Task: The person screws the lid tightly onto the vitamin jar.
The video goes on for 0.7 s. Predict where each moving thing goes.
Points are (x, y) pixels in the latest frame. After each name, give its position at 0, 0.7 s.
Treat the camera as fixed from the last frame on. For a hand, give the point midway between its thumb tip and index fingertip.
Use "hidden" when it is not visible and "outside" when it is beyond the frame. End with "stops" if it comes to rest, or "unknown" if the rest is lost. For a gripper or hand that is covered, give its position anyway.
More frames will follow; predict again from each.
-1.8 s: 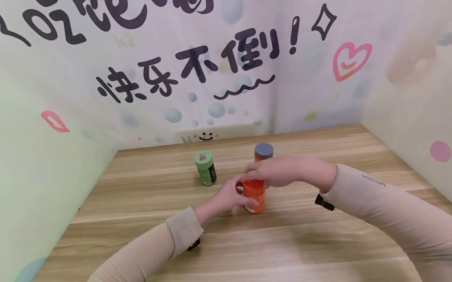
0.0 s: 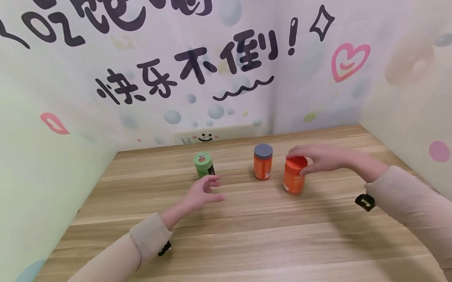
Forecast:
orange vitamin jar: (294, 179) (306, 161)
red-orange jar lid: (296, 162) (311, 144)
left hand: (222, 186) (188, 183)
right hand: (292, 167) (307, 148)

